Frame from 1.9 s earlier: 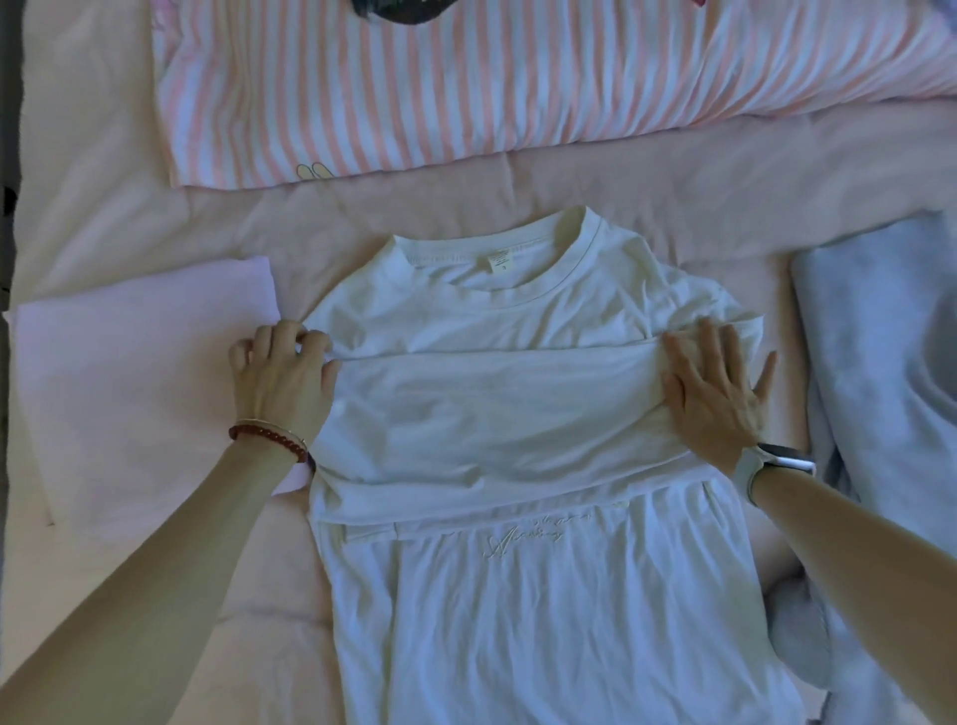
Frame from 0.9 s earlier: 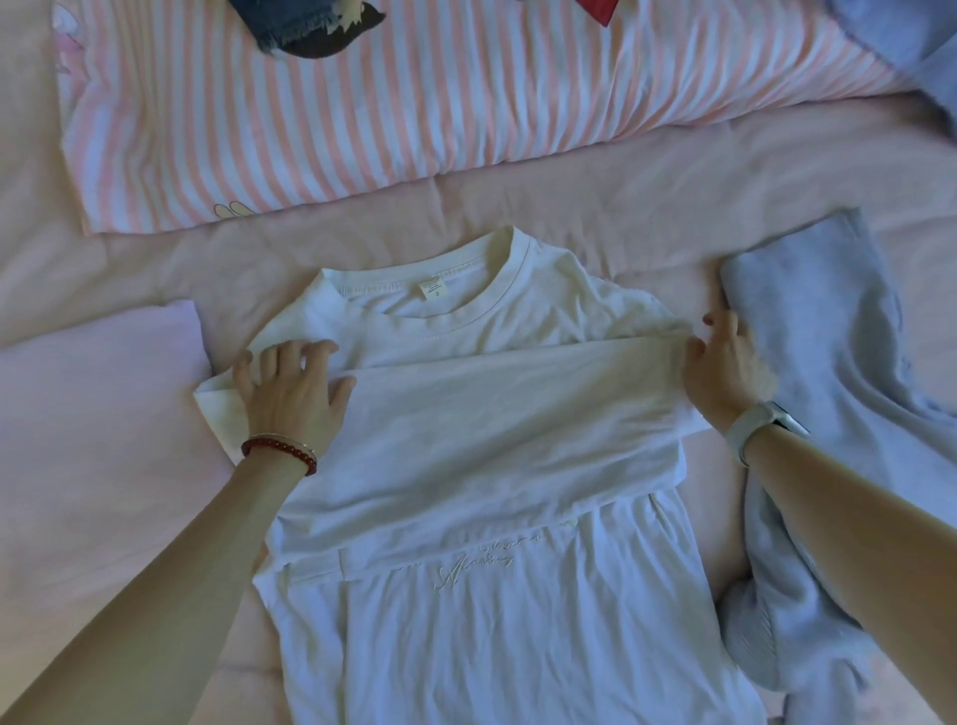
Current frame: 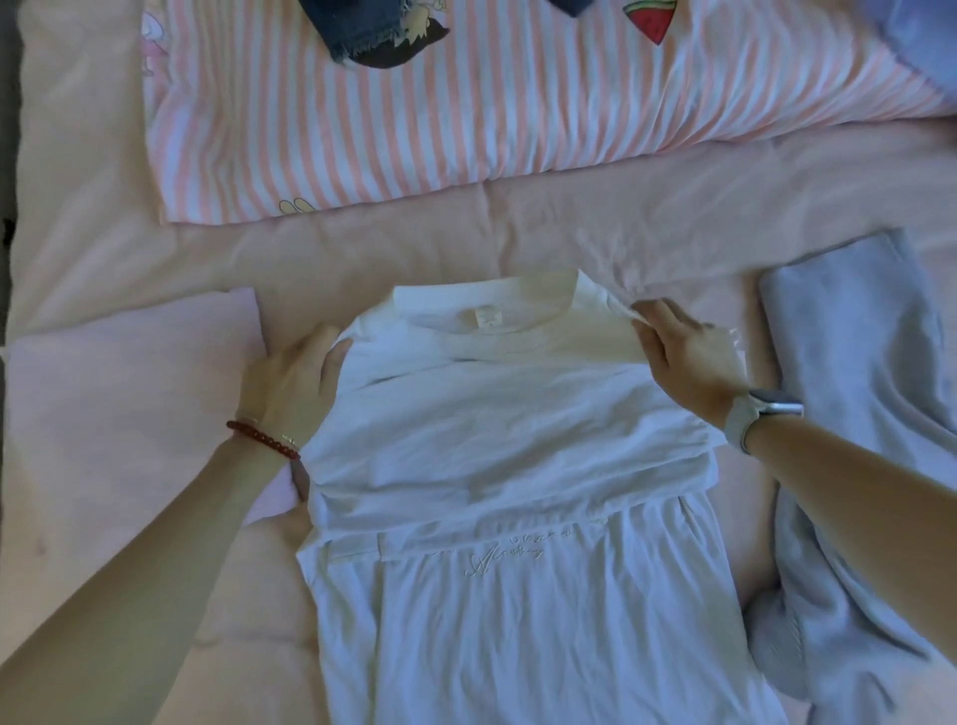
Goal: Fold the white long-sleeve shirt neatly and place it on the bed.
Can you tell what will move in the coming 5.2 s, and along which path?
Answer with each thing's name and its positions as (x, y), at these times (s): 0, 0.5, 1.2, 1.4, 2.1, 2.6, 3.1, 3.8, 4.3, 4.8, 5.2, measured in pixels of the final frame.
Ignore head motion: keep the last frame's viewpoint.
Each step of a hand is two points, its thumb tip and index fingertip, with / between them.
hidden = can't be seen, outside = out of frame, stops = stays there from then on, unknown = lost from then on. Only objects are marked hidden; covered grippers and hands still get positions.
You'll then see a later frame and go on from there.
white long-sleeve shirt: (516, 493) (555, 674) (561, 673) (559, 679) (552, 660) (537, 644) (546, 664) (535, 470) (516, 479) (509, 474) (505, 477)
left hand: (346, 336)/(330, 341) (381, 718)/(377, 697) (330, 572)/(321, 627) (299, 597)/(301, 650) (286, 659)/(288, 654) (398, 555)/(386, 500) (370, 559)/(357, 549) (312, 402)/(315, 373) (322, 576)/(333, 544) (273, 507)/(277, 512) (299, 382)/(295, 404)
right hand: (638, 315)/(636, 312) (726, 647)/(714, 632) (596, 572)/(570, 516) (586, 556)/(564, 504) (586, 549)/(561, 496) (673, 490)/(660, 447) (717, 480)/(708, 455) (792, 384)/(802, 365) (717, 606)/(711, 585) (655, 529)/(655, 483) (530, 479)/(533, 426)

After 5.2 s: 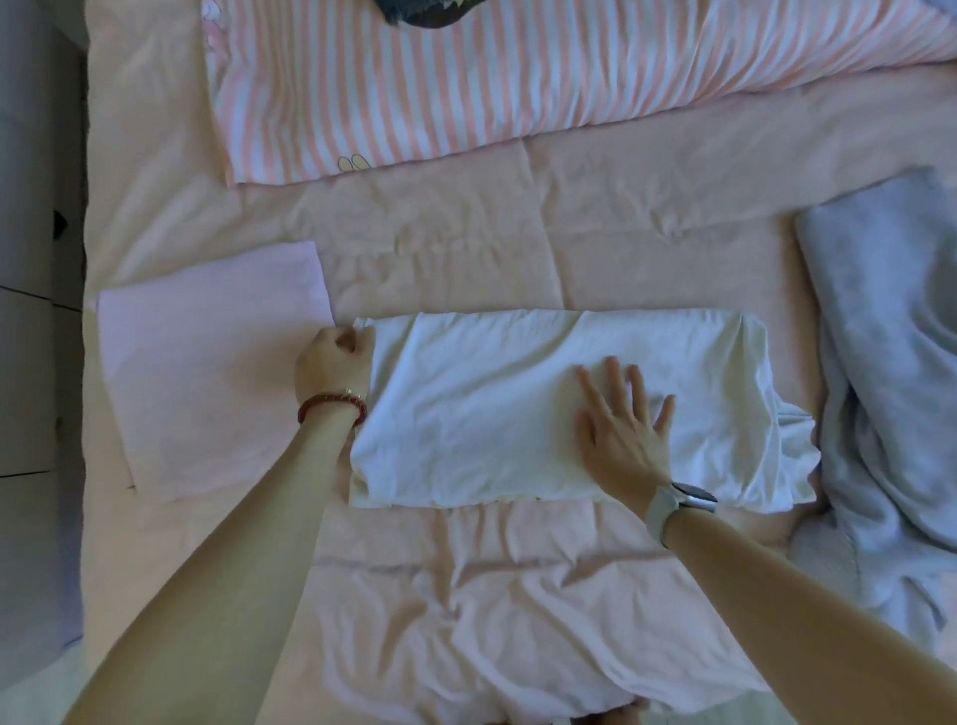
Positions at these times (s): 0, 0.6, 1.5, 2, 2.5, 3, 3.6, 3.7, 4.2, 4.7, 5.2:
left hand: (365, 320)/(359, 345) (342, 306)/(331, 309) (360, 468)/(341, 446) (645, 481)/(640, 424) (674, 468)/(658, 426) (679, 469)/(661, 427) (667, 475)/(653, 439) (671, 485)/(654, 446) (668, 496)/(654, 455) (666, 508)/(658, 468) (641, 492)/(625, 460)
right hand: (583, 410)/(584, 362) (580, 411)/(576, 367) (668, 453)/(667, 412) (770, 328)/(769, 325) (749, 309)/(753, 321) (745, 408)/(761, 369) (755, 492)/(765, 501) (747, 494)/(766, 504) (808, 516)/(812, 515) (749, 419)/(773, 423) (759, 417)/(769, 417)

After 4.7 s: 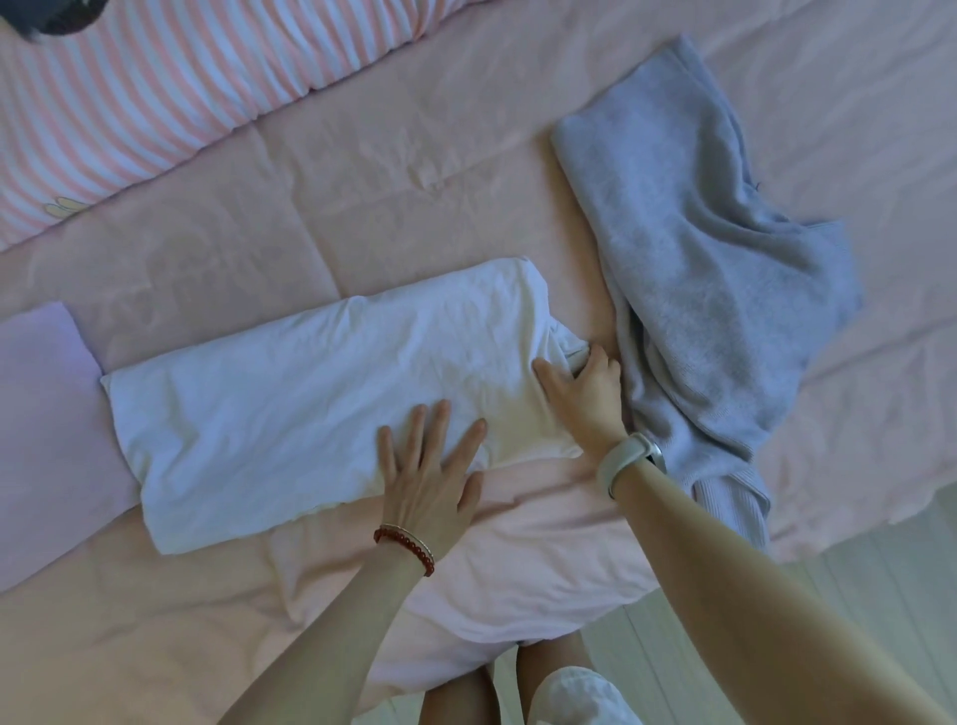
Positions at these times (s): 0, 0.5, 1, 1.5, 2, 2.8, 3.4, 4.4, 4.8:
white long-sleeve shirt: (344, 404) (345, 403) (285, 403) (305, 411) (297, 423) (310, 421) (315, 413) (372, 434) (384, 428)
left hand: (470, 473)/(469, 432) (434, 467)/(428, 435) (124, 528)/(146, 510) (183, 497)/(170, 511) (102, 553)/(113, 554) (132, 525)/(142, 527) (207, 421)/(185, 378) (282, 475)/(260, 433) (247, 450)/(185, 435)
right hand: (535, 363)/(577, 356) (525, 363)/(539, 360) (141, 490)/(140, 429) (216, 364)/(207, 340) (113, 363)/(128, 350) (106, 382)/(109, 364) (264, 484)/(263, 437) (339, 417)/(336, 369) (372, 373)/(367, 317)

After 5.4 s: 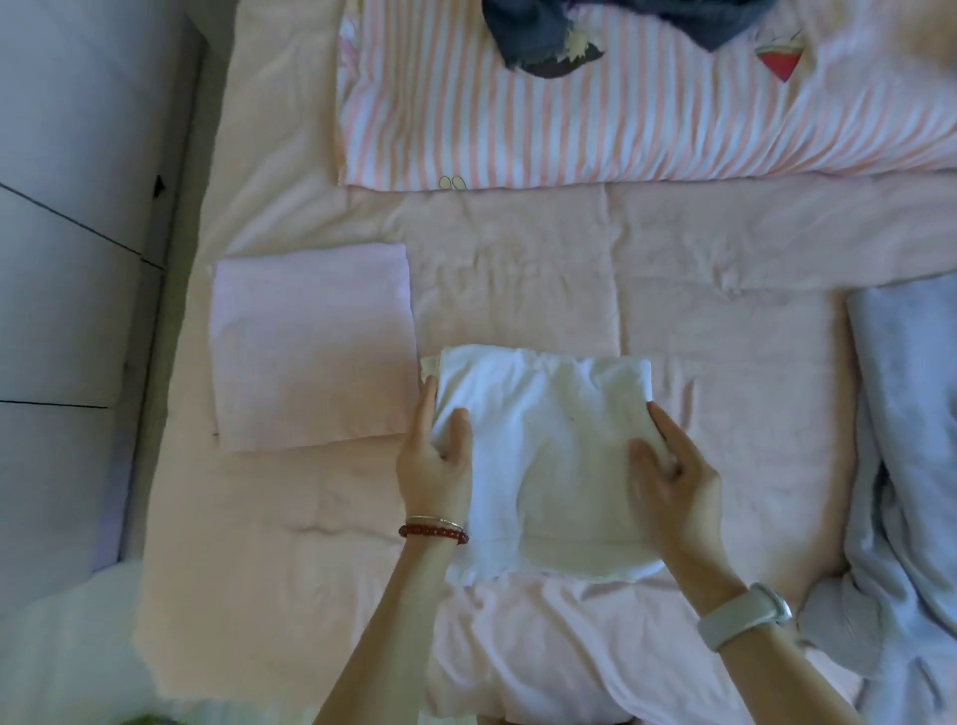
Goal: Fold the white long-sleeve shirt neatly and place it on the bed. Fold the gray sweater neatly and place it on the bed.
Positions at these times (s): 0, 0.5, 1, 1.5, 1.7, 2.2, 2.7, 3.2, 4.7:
white long-sleeve shirt: (546, 463) (340, 348) (354, 354) (332, 348) stops
gray sweater with black lettering: (908, 478) (908, 478) (908, 478) (908, 478) (908, 478) (908, 478) outside (954, 536) hidden
left hand: (456, 409)/(430, 374) (233, 347)/(180, 310) (283, 365)/(257, 330) (445, 493)/(410, 450) (569, 501)/(548, 444) (951, 579)/(920, 507) outside (913, 491)/(922, 497) unknown
right hand: (637, 442)/(645, 403) (401, 353)/(399, 307) (366, 383)/(367, 336) (576, 496)/(572, 452) (723, 543)/(720, 494) outside outside outside unknown

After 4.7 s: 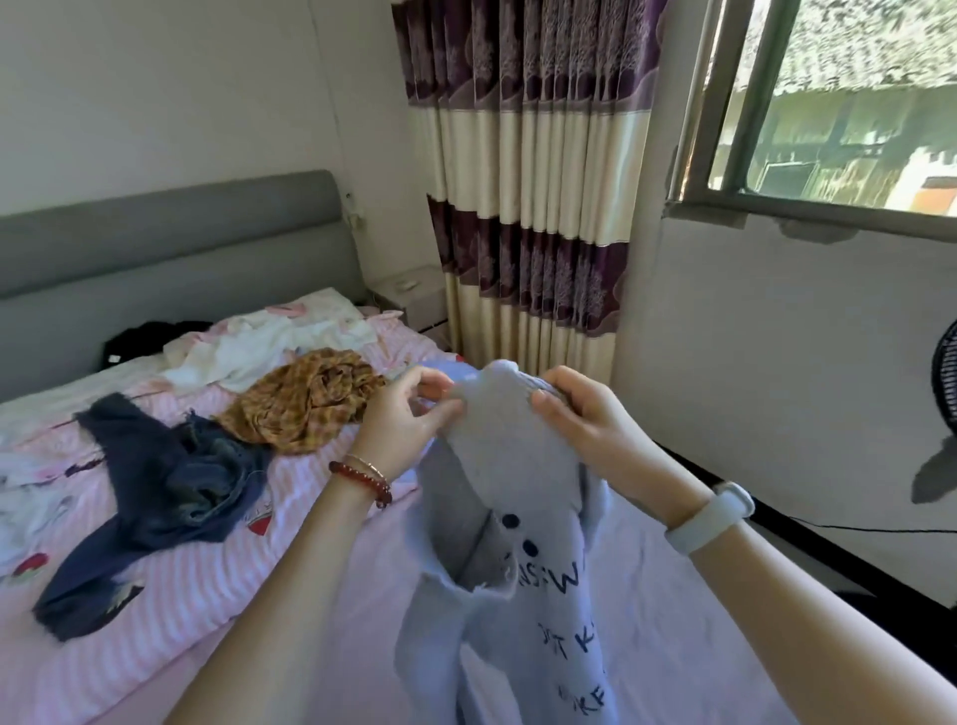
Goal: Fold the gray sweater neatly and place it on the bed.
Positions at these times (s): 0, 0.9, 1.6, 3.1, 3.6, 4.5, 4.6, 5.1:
gray sweater with black lettering: (516, 553) (481, 600) outside (412, 705) (423, 709) (429, 705) stops
left hand: (470, 403)/(457, 385) (355, 511)/(348, 546) outside (340, 629)/(330, 613) outside outside outside outside
right hand: (529, 390)/(537, 408) (601, 411)/(607, 429) (860, 722)/(817, 698) (443, 578)/(431, 546) outside outside outside outside

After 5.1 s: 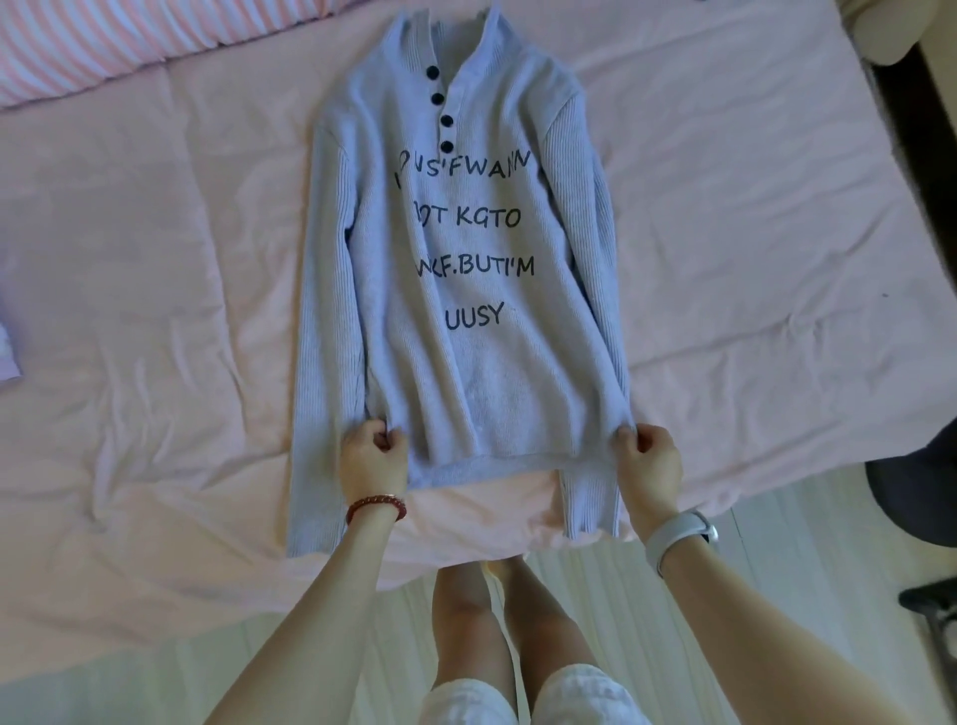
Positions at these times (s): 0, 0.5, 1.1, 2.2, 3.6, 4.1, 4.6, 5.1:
gray sweater with black lettering: (468, 277) (454, 295) (458, 306) (466, 305) (594, 202) (698, 158) (615, 197) (599, 226)
left hand: (390, 429)/(391, 441) (244, 470)/(249, 468) (375, 495)/(384, 447) (491, 340)/(481, 312) (764, 225)/(753, 218) (823, 186)/(840, 178) (761, 154)/(756, 119) (761, 274)/(752, 224)
right hand: (626, 428)/(622, 432) (676, 466)/(667, 443) (601, 469)/(607, 415) (713, 295)/(718, 289) (894, 285)/(876, 292) outside (871, 219)/(882, 220) (913, 331)/(925, 326)

